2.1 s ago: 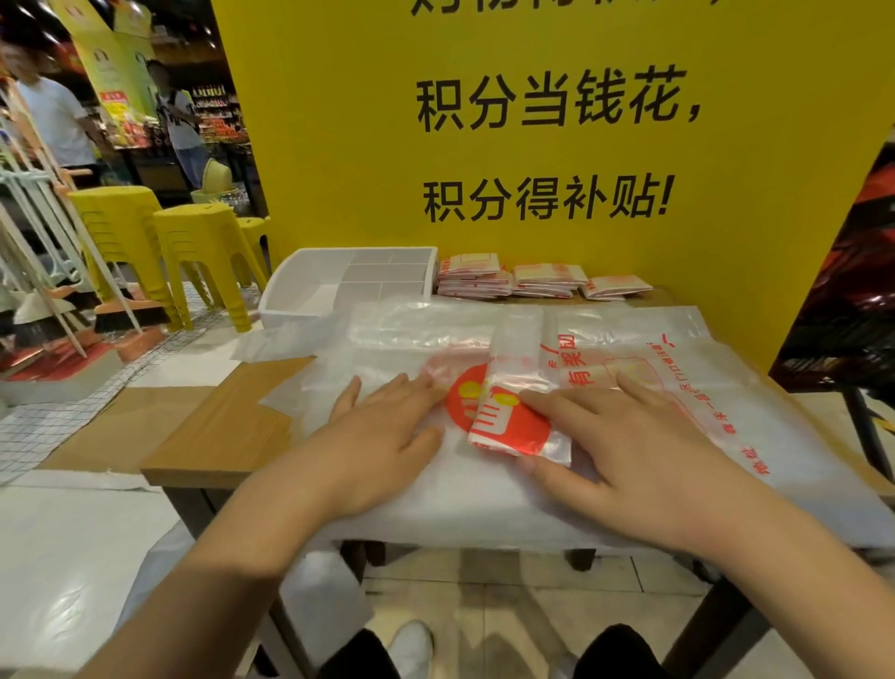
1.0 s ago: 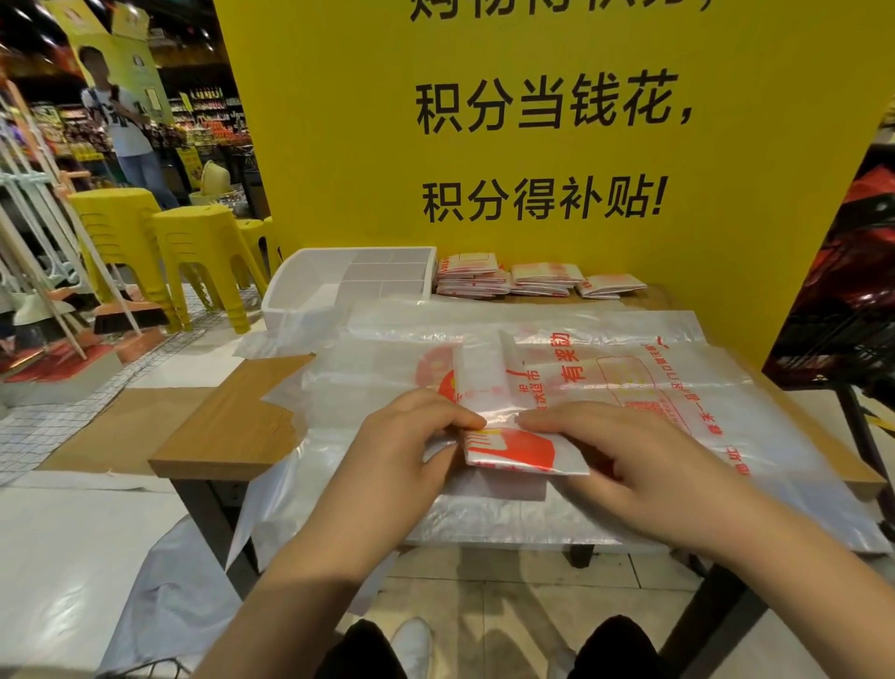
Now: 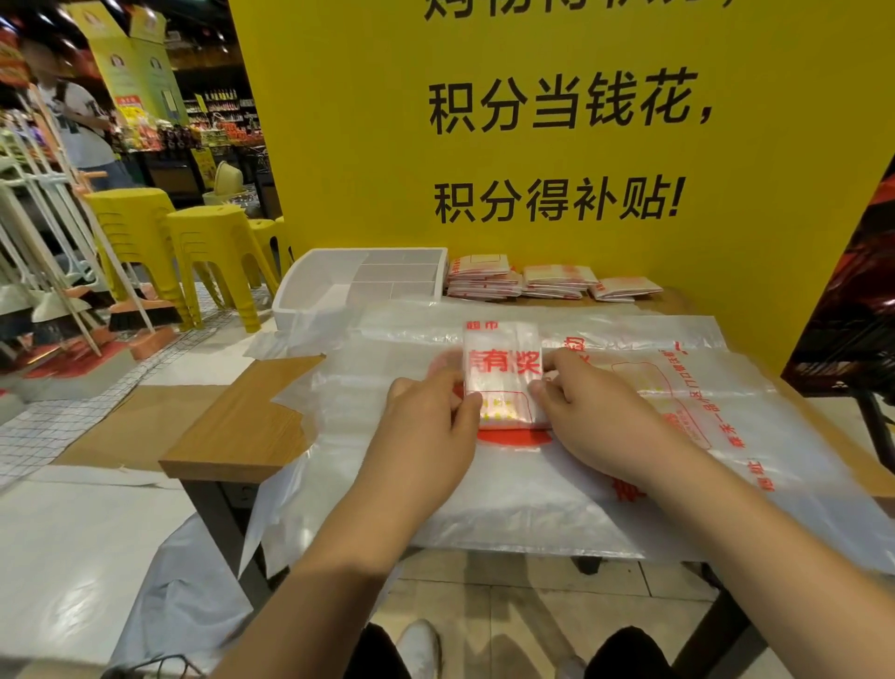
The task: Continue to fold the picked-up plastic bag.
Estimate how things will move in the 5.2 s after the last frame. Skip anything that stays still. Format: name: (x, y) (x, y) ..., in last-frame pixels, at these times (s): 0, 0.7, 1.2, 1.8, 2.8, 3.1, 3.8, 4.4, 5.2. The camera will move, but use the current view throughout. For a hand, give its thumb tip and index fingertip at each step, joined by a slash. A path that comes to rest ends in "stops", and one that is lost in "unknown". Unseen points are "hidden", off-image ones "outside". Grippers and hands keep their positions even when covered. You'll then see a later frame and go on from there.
small folded plastic bag with red print: (503, 375) (499, 390) (499, 395) (510, 383) (500, 405) (505, 410) (507, 407) (515, 348) (557, 267)
left hand: (475, 388)/(484, 370) (479, 393)/(486, 370) (497, 413)/(485, 357) (510, 381)/(494, 377) (499, 406)/(514, 376) (481, 418)/(486, 370) (480, 428)/(486, 374) (481, 348)/(510, 303) (536, 263)/(544, 257)
right hand: (533, 377)/(532, 374) (517, 394)/(497, 359) (513, 412)/(499, 356) (518, 399)/(516, 348) (507, 402)/(489, 360) (532, 411)/(510, 370) (545, 420)/(516, 365) (548, 337)/(543, 305) (564, 262)/(578, 254)

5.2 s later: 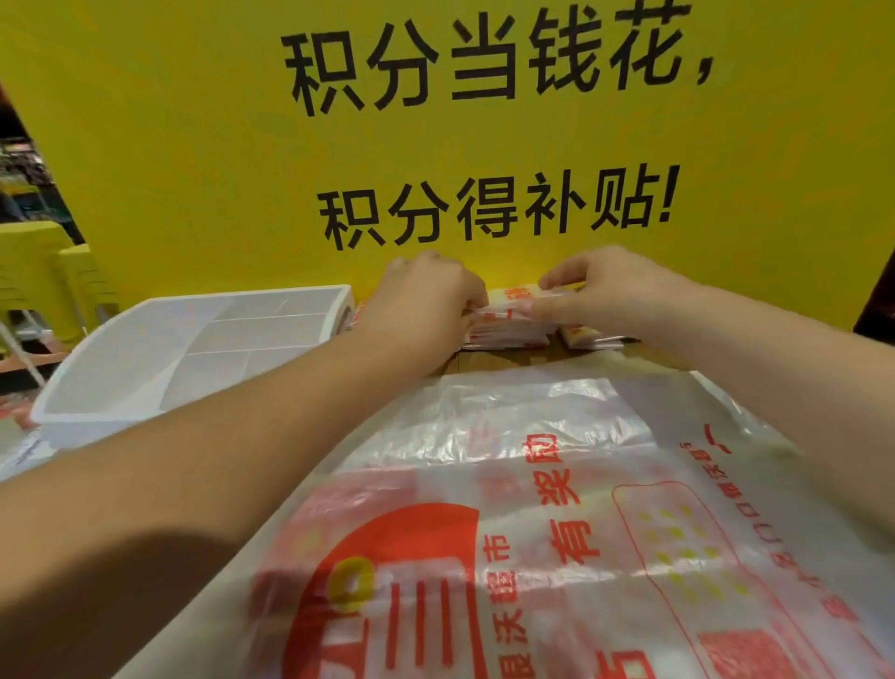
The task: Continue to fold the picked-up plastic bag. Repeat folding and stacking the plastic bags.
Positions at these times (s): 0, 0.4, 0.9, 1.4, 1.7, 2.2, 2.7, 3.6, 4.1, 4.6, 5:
translucent plastic bag with red logo: (468, 581) (468, 581) (468, 581) (468, 581) (468, 581) (468, 581) (494, 566) (471, 515) (475, 522) (471, 528) (474, 521)
left hand: (477, 303)/(488, 292) (479, 326)/(491, 311) (493, 332)/(499, 290) (454, 365)/(435, 314) outside/(328, 472) unknown
right hand: (517, 300)/(537, 284) (528, 335)/(527, 305) (532, 337)/(522, 286) (514, 353)/(500, 285) outside/(461, 476) unknown

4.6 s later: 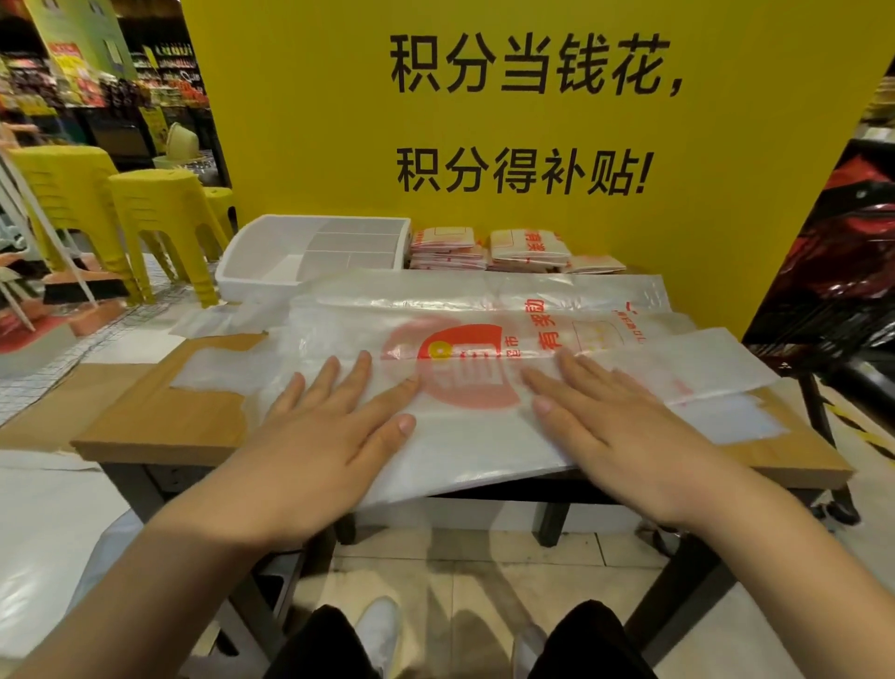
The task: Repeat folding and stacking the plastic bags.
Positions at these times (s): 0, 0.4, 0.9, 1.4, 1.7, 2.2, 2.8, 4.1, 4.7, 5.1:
translucent plastic bag with red logo: (489, 364) (490, 363) (490, 378) (474, 361) (469, 346) (476, 360) (469, 361) (490, 374) (481, 372) (473, 369)
left hand: (406, 417)/(429, 369) (393, 416)/(415, 365) (389, 437)/(395, 376) (347, 363)/(345, 382) (344, 330)/(351, 291) (452, 393)/(465, 351) (445, 377)/(467, 346) (439, 387)/(418, 340) (443, 395)/(426, 362) (393, 358)/(420, 352)
right hand: (546, 401)/(521, 362) (651, 389)/(645, 351) (543, 462)/(530, 381) (572, 383)/(545, 357) (553, 332)/(556, 298) (505, 367)/(483, 334) (475, 364)/(465, 341) (622, 377)/(609, 338) (555, 406)/(548, 345) (533, 394)/(521, 342)

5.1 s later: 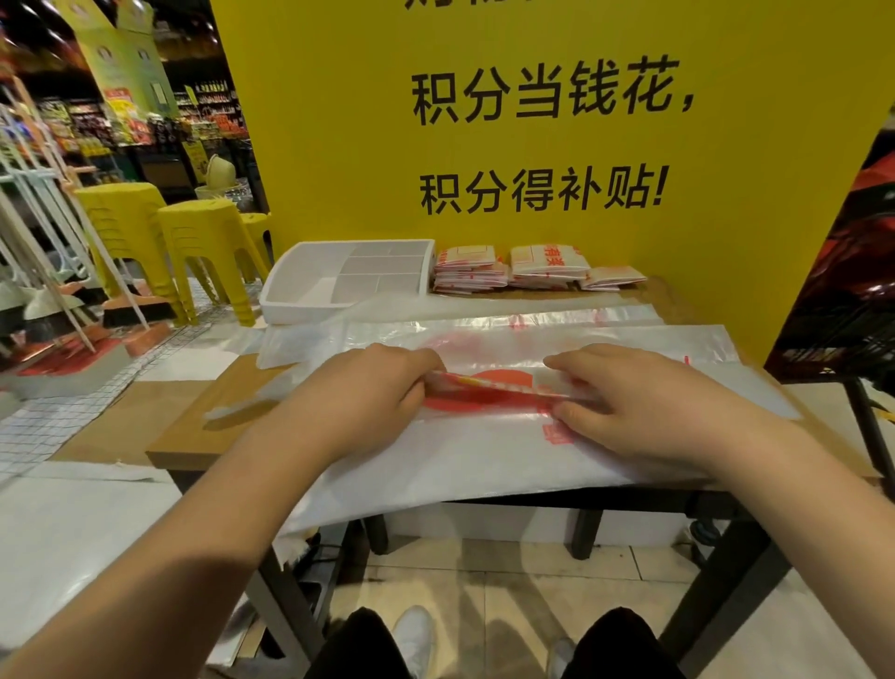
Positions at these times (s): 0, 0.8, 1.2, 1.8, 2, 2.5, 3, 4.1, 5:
translucent plastic bag with red logo: (496, 381) (496, 367) (497, 374) (502, 374) (495, 373) (512, 383) (517, 371) (568, 518) (570, 487)
left hand: (421, 373)/(446, 367) (380, 377)/(385, 329) (477, 412)/(482, 368) (480, 421)/(484, 373) (476, 420)/(483, 375) (481, 408)/(468, 376) (453, 406)/(473, 372) outside (569, 629)/(552, 631)
right hand: (552, 404)/(540, 355) (582, 369)/(591, 314) (523, 395)/(504, 354) (624, 383)/(615, 349) (649, 373)/(646, 342) (588, 415)/(588, 356) (611, 294)/(590, 294) outside/(595, 642) (608, 639)/(586, 644)

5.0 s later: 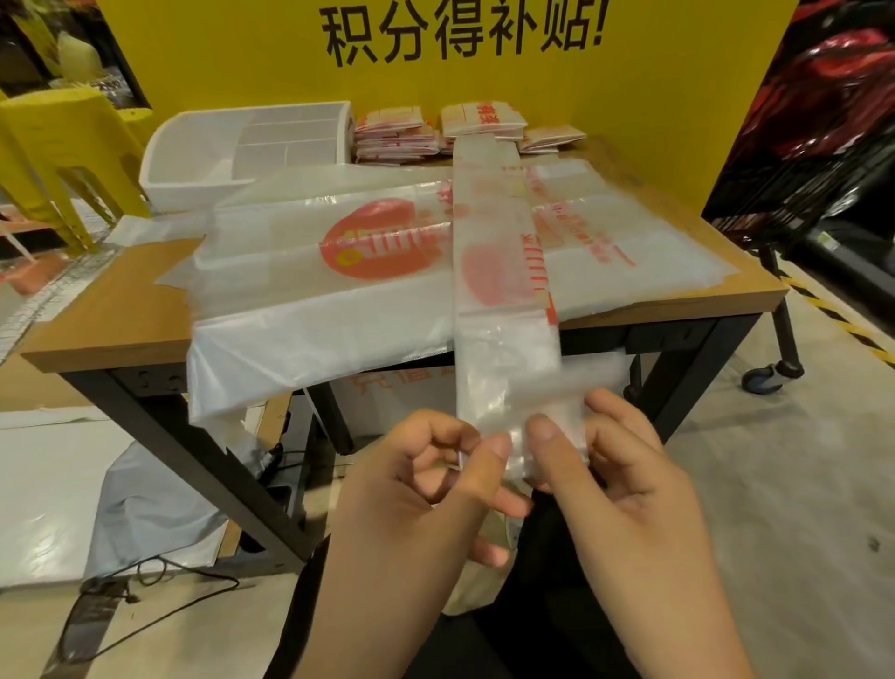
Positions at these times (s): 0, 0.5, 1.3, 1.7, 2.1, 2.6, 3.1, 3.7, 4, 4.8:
translucent plastic bag with red logo: (503, 315) (506, 306) (534, 296) (462, 301) (465, 301) (468, 302) (465, 299) (469, 309) (455, 303) (431, 262)
left hand: (507, 443)/(492, 451) (495, 430)/(469, 421) (532, 442)/(490, 361) (477, 425)/(458, 379) (460, 409)/(438, 347) (489, 433)/(468, 428) (476, 408)/(463, 380) (435, 383)/(461, 338) (435, 383)/(459, 344) (435, 329)/(378, 240)
right hand: (542, 441)/(523, 453) (542, 417)/(568, 373) (529, 411)/(539, 364) (509, 404)/(494, 368) (509, 406)/(504, 364) (507, 392)/(492, 389) (504, 409)/(497, 352) (539, 386)/(519, 343) (537, 460)/(535, 318) (479, 308)/(490, 256)

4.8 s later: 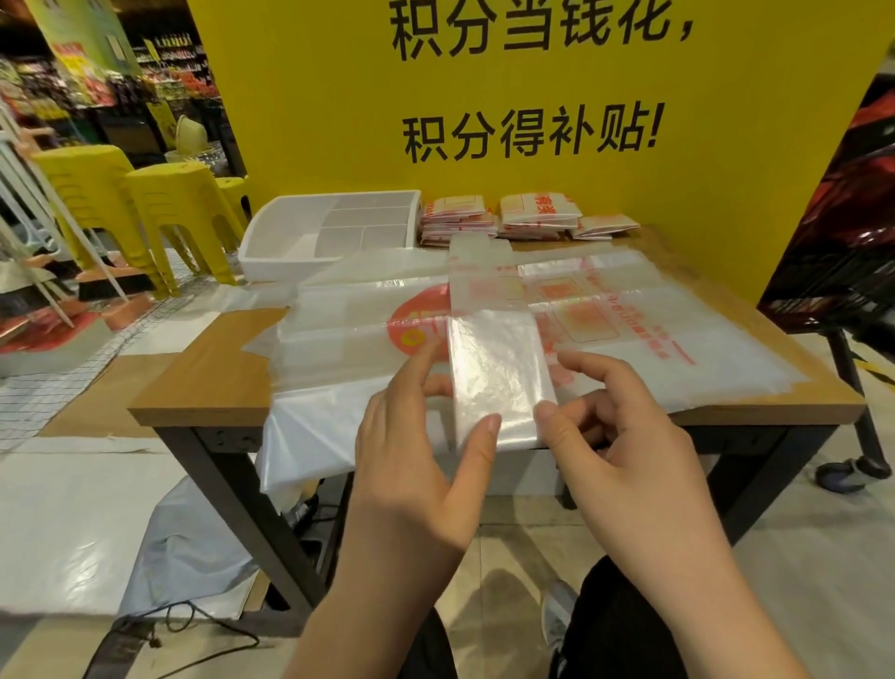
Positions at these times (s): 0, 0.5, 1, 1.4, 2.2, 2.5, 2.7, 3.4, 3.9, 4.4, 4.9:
translucent plastic bag with red logo: (496, 361) (509, 361) (491, 359) (485, 356) (485, 355) (485, 359) (485, 350) (486, 354) (485, 316) (495, 315) (481, 317)
left hand: (497, 426)/(450, 340) (474, 442)/(486, 397) (463, 440)/(486, 386) (454, 439)/(488, 391) (471, 438)/(476, 389) (466, 441)/(478, 384) (473, 434)/(481, 385) (434, 406)/(466, 378) (452, 350)/(445, 354) (461, 352)/(451, 359) (460, 343)/(453, 334)
right hand: (540, 407)/(553, 358) (540, 404)/(527, 362) (531, 410)/(520, 372) (513, 429)/(517, 380) (504, 433)/(505, 369) (524, 423)/(518, 375) (520, 429)/(508, 373) (524, 387)/(505, 381) (511, 352)/(531, 371) (514, 343)/(523, 364) (505, 337)/(515, 336)

